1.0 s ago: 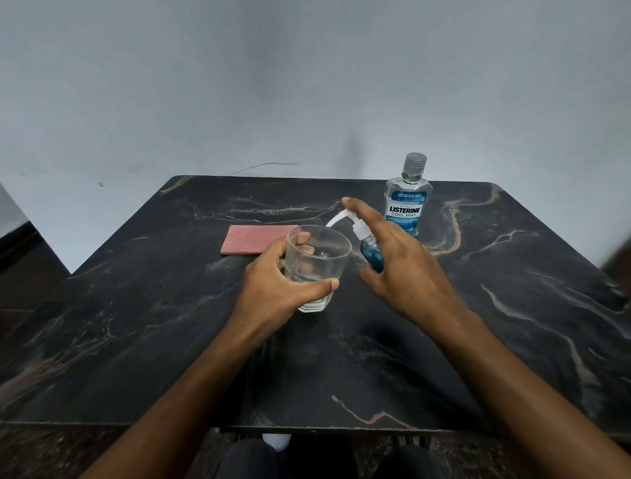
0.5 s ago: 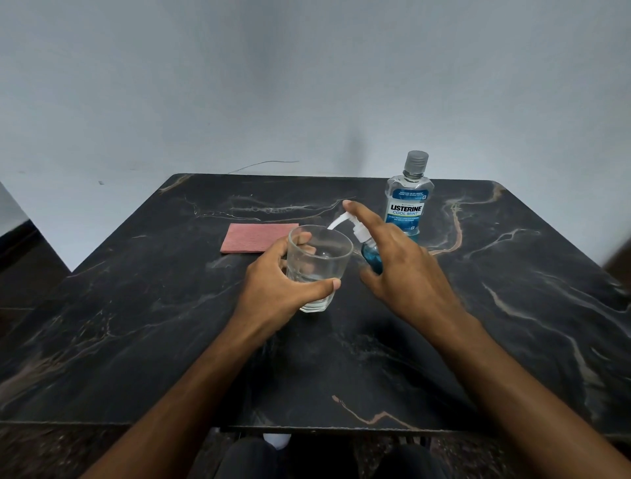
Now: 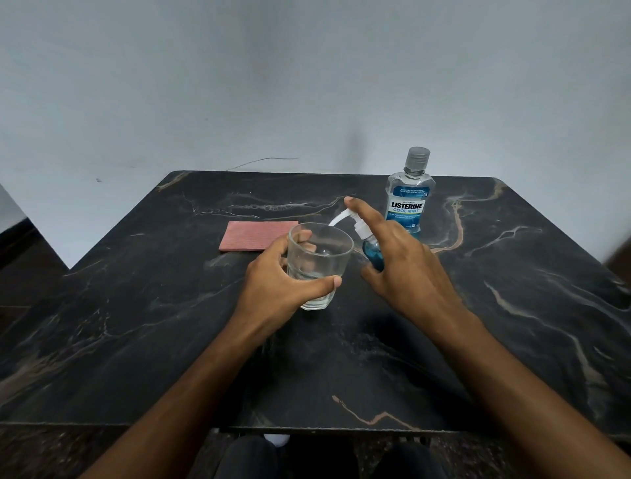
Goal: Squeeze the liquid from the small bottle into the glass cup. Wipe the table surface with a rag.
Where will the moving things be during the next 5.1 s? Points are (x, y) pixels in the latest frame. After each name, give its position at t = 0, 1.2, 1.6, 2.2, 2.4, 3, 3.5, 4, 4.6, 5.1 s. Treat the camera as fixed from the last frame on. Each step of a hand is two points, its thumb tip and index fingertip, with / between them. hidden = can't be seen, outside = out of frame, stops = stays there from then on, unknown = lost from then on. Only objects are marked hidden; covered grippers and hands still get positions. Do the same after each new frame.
clear glass cup: (317, 265) (336, 219) stops
small blue pump bottle: (374, 248) (385, 251) (389, 255) (380, 265) (380, 266) (368, 268) (384, 265) (414, 249) (458, 219) (453, 219)
left hand: (338, 281)/(312, 236) (360, 225)/(323, 197) (361, 229)/(326, 202) (364, 238)/(329, 203) (355, 247)/(310, 203) (320, 289)/(320, 267) (338, 286)/(340, 264) (367, 278)/(369, 256) (385, 263)/(384, 238) (356, 266)/(359, 243)
right hand: (362, 262)/(355, 193) (365, 249)/(394, 176) (371, 257)/(419, 183) (361, 269)/(408, 202) (359, 271)/(404, 203) (346, 275)/(368, 238) (369, 272)/(381, 235) (400, 253)/(416, 221) (447, 217)/(470, 190) (439, 227)/(472, 197)

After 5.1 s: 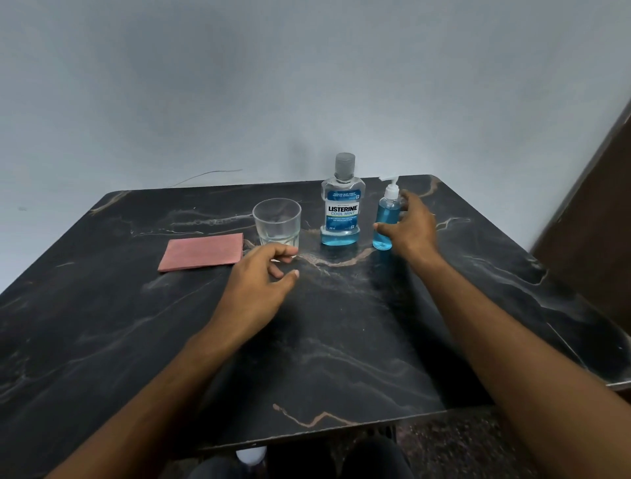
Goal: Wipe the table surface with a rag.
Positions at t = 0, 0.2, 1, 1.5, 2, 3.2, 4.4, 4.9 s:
pink rag: (202, 252) (202, 252) (198, 252) (206, 276) (301, 322) (250, 325) (297, 297) (210, 304)
left hand: (295, 272)/(296, 249) (260, 281)/(261, 260) (191, 300)/(186, 275) (190, 299)/(187, 274) (247, 315)/(238, 275) (239, 285)/(235, 264) (212, 288)/(209, 272) (183, 277)/(184, 262)
right hand: (375, 226)/(402, 195) (382, 237)/(399, 219) (212, 261)/(213, 251) (224, 272)/(211, 267) (312, 332)/(279, 313) (249, 338)/(239, 329) (282, 303)/(287, 292) (229, 295)/(217, 299)

